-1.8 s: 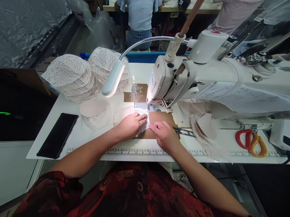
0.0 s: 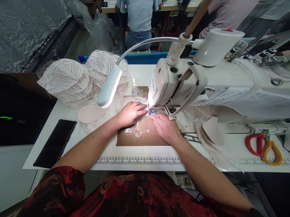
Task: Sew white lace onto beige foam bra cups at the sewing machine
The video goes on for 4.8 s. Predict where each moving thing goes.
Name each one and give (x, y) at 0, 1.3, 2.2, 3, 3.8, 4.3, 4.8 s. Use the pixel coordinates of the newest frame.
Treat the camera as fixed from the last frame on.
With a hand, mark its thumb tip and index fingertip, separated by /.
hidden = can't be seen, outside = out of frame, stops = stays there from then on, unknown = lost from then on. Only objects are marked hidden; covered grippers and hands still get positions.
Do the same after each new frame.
beige foam bra cup with white lace: (136, 109) (137, 124) (136, 114) (136, 110) stops
left hand: (141, 115)/(147, 112) (145, 124)/(149, 117) (146, 121)/(150, 118) (146, 126)/(148, 120) (145, 119)/(143, 121) (147, 121)/(148, 120) (149, 123)/(149, 117)
right hand: (156, 121)/(150, 117) (156, 122)/(149, 118) (155, 123)/(148, 118) (156, 120)/(150, 117) (154, 123)/(147, 118) (152, 125)/(147, 124) (153, 125)/(148, 121)

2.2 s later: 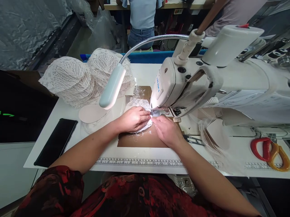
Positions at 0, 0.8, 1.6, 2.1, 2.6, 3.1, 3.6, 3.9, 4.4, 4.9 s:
left hand: (148, 122)/(152, 119) (148, 127)/(151, 121) (147, 119)/(145, 122) (149, 122)/(150, 120) (151, 124)/(151, 118) (148, 123)/(151, 119) (148, 124)/(151, 121) (149, 126)/(151, 121) (149, 128)/(152, 123) (147, 129)/(146, 128)
right hand: (157, 124)/(150, 119) (159, 121)/(153, 117) (157, 124)/(149, 119) (154, 126)/(149, 125) (156, 126)/(150, 122) (158, 126)/(151, 120) (157, 125)/(151, 119) (157, 126)/(151, 122) (159, 126)/(153, 122) (159, 128)/(152, 125)

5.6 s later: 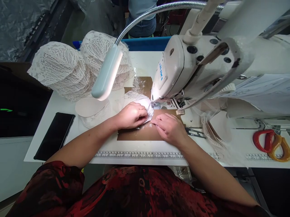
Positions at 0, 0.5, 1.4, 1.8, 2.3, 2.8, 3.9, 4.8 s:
beige foam bra cup with white lace: (140, 105) (140, 106) (140, 105) (139, 103) (140, 102) (139, 101) (128, 97) (128, 93)
beige foam bra cup with white lace: (90, 107) (90, 107) (90, 107) (90, 107) (90, 107) (90, 107) (90, 107) (145, 129)
left hand: (148, 119)/(146, 119) (149, 124)/(147, 123) (150, 117)/(152, 112) (150, 114)/(151, 109) (149, 118)/(152, 115) (149, 117)/(151, 113) (121, 97)/(121, 90) (140, 128)/(143, 122)
right hand: (158, 124)/(151, 123) (160, 122)/(152, 119) (158, 121)/(151, 118) (160, 115)/(153, 109) (159, 119)/(152, 114) (158, 117)/(151, 113) (158, 117)/(151, 113) (161, 119)/(158, 122)

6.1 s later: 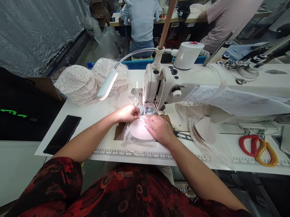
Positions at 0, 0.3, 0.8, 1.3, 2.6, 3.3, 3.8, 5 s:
beige foam bra cup with white lace: (141, 130) (140, 128) (139, 129) (136, 126) (133, 124) (133, 123) (134, 122) (135, 119)
left hand: (138, 119)/(138, 119) (136, 110)/(138, 112) (143, 125)/(145, 118) (140, 122)/(145, 113) (140, 127)/(144, 119) (141, 122)/(144, 115) (139, 122)/(146, 120) (140, 118)/(146, 114)
right hand: (146, 125)/(145, 122) (146, 125)/(145, 121) (146, 124)/(146, 117) (145, 122)/(146, 118) (151, 122)/(145, 119) stops

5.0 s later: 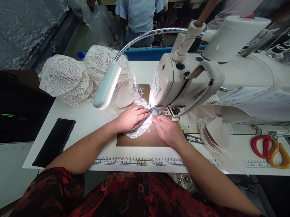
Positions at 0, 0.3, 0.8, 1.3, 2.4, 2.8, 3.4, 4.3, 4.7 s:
stack of white lace bra cups: (67, 80) (67, 80) (67, 80) (66, 87) (73, 84) (64, 82) (65, 79) stops
left hand: (145, 120)/(152, 115) (144, 119)/(149, 111) (133, 116)/(139, 105) (79, 103)/(60, 92) (49, 70)/(46, 69) (41, 76)/(29, 65) (144, 121)/(150, 118) (144, 120)/(152, 118) (140, 121)/(151, 120)

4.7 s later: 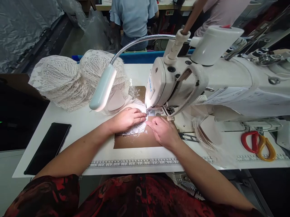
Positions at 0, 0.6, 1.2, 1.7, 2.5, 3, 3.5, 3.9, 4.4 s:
beige foam bra cup with white lace: (134, 118) (135, 117) (135, 118) (135, 117) (133, 111) (136, 122) (136, 122) (136, 120) (134, 116)
left hand: (137, 122)/(147, 121) (142, 127)/(146, 118) (142, 125)/(147, 119) (139, 123)/(147, 117) (140, 117)/(145, 113) (143, 125)/(142, 120) (146, 128)/(147, 118) (145, 126)/(147, 117) (142, 122)/(146, 116)
right hand: (153, 126)/(146, 123) (156, 126)/(148, 123) (153, 131)/(147, 128) (154, 128)/(147, 125) (155, 123)/(146, 118) (156, 125)/(151, 121) (150, 133)/(149, 132) (151, 131)/(149, 129) (150, 130)/(148, 125)

